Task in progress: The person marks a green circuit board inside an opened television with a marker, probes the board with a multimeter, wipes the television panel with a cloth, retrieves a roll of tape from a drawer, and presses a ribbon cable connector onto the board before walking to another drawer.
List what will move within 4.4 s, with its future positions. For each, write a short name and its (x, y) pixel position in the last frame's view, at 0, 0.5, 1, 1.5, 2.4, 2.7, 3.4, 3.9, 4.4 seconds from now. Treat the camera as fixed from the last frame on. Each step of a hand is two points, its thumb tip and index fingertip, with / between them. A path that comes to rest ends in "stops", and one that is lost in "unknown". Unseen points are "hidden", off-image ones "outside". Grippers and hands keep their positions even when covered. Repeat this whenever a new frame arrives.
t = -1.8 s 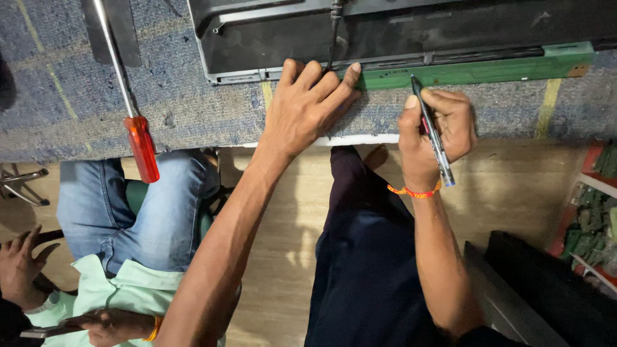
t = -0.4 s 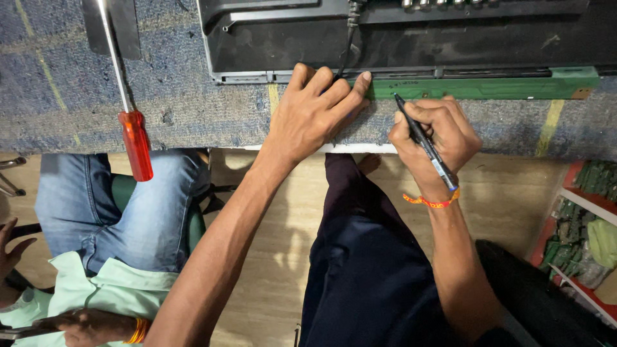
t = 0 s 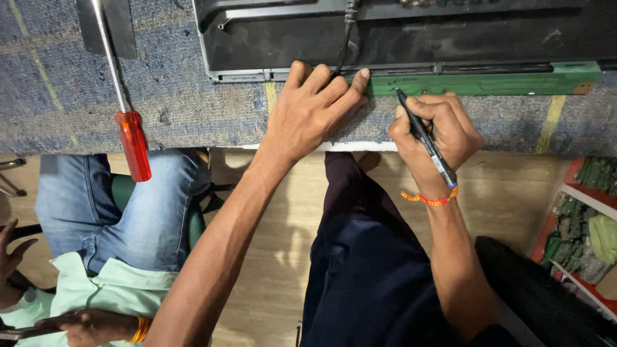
black marker pen: (426, 139) (430, 141) (430, 141) (428, 140) (430, 139) (437, 143) (442, 143) (441, 142) (450, 145)
right hand: (402, 106)/(412, 107) (402, 108)/(414, 108) (405, 106)/(414, 108) (407, 105)/(418, 108) (414, 102)/(423, 106) (420, 107)/(429, 106) (423, 109)/(433, 109) (423, 109)/(437, 105) (430, 110)/(440, 110)

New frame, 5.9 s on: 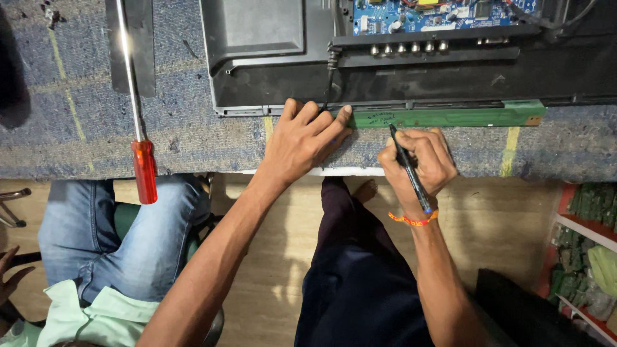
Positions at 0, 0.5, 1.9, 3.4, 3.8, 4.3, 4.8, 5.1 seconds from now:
black marker pen: (411, 169) (411, 169) (424, 169) (425, 167) (431, 168) stops
right hand: (394, 137)/(401, 139) (396, 134)/(402, 140) (407, 138)/(415, 138) (407, 137)/(416, 140) (413, 137)/(420, 138) (415, 143)/(422, 146) (414, 139)/(421, 142) (416, 138)/(423, 140)

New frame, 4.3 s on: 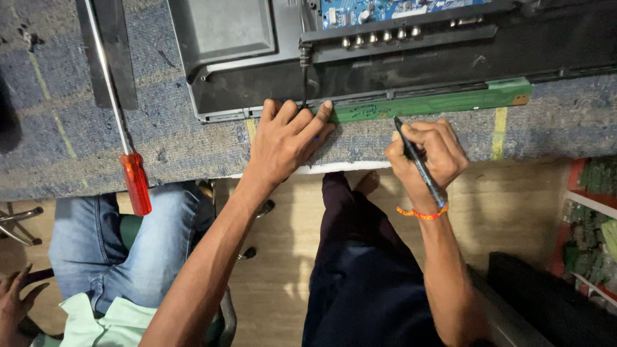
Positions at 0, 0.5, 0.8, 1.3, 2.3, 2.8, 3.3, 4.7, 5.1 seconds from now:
black marker pen: (419, 162) (418, 159) (420, 158) (422, 157) (425, 155) (436, 158) (437, 156) (440, 155) (445, 155)
right hand: (400, 132)/(407, 134) (398, 128)/(406, 130) (401, 127)/(408, 128) (403, 123)/(410, 126) (410, 124)/(417, 124) (414, 128)/(423, 129) (415, 128)/(424, 126) (424, 122)/(431, 126) (430, 120)/(437, 123)

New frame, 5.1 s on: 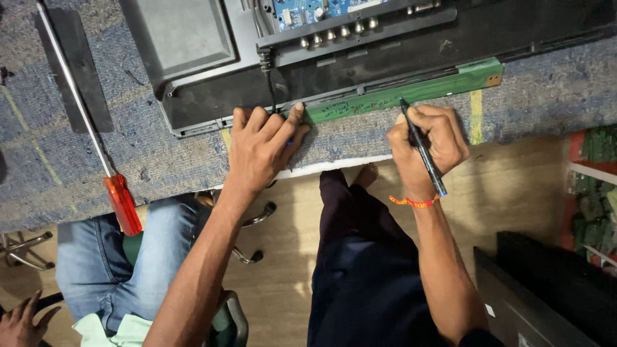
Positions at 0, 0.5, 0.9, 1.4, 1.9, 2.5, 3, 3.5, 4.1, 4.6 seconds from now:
black marker pen: (423, 147) (424, 144) (423, 143) (425, 145) (424, 143) (438, 142) stops
right hand: (405, 111)/(411, 115) (406, 112)/(413, 112) (408, 111)/(414, 111) (411, 111)/(417, 110) (410, 111)/(417, 110) (423, 109)/(433, 110) (422, 111)/(432, 110) (422, 111)/(432, 113) (425, 110)/(432, 111) (417, 112)/(426, 114)

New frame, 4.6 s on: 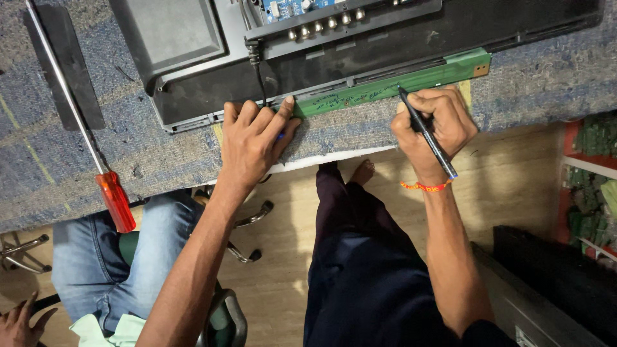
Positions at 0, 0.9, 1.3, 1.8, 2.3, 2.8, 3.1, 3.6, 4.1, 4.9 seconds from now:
black marker pen: (427, 132) (431, 131) (431, 130) (436, 134) (425, 141) (438, 141) (446, 143) (429, 144) (430, 139) (426, 139)
left hand: (298, 122)/(292, 97) (297, 122)/(291, 97) (296, 122)/(292, 97) (297, 122)/(291, 97) (297, 123)/(291, 97) (310, 129)/(302, 99) (376, 117)/(373, 80) (380, 109)/(379, 77) stops
right hand: (405, 103)/(413, 104) (411, 98)/(419, 101) (408, 96)/(417, 98) (412, 104)/(421, 105) (398, 111)/(407, 113) (410, 113)/(421, 112) (421, 111)/(433, 108) (412, 114)/(424, 114) (410, 106)/(423, 112) (410, 108)/(420, 111)

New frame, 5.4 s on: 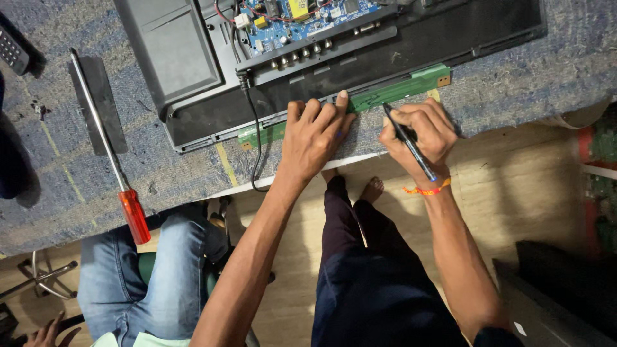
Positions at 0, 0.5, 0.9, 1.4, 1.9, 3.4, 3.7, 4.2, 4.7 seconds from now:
black marker pen: (409, 143) (408, 139) (407, 140) (410, 138) (410, 136) (294, 168) (283, 165) (275, 164) (275, 164)
blue marker cap: (340, 136) (338, 135) (337, 135) (337, 134) (337, 134) (232, 165) stops
left hand: (352, 116)/(345, 91) (351, 116)/(346, 92) (351, 116)/(346, 91) (351, 116)/(346, 92) (351, 116)/(346, 92) (245, 161)/(223, 136) (243, 153)/(223, 135) stops
right hand: (388, 115)/(399, 115) (390, 114)/(400, 115) (390, 113)/(399, 117) (395, 111)/(402, 113) (397, 109)/(404, 109) (270, 151)/(271, 145) (262, 150)/(262, 146) (257, 147)/(258, 146) (258, 146)/(259, 146)

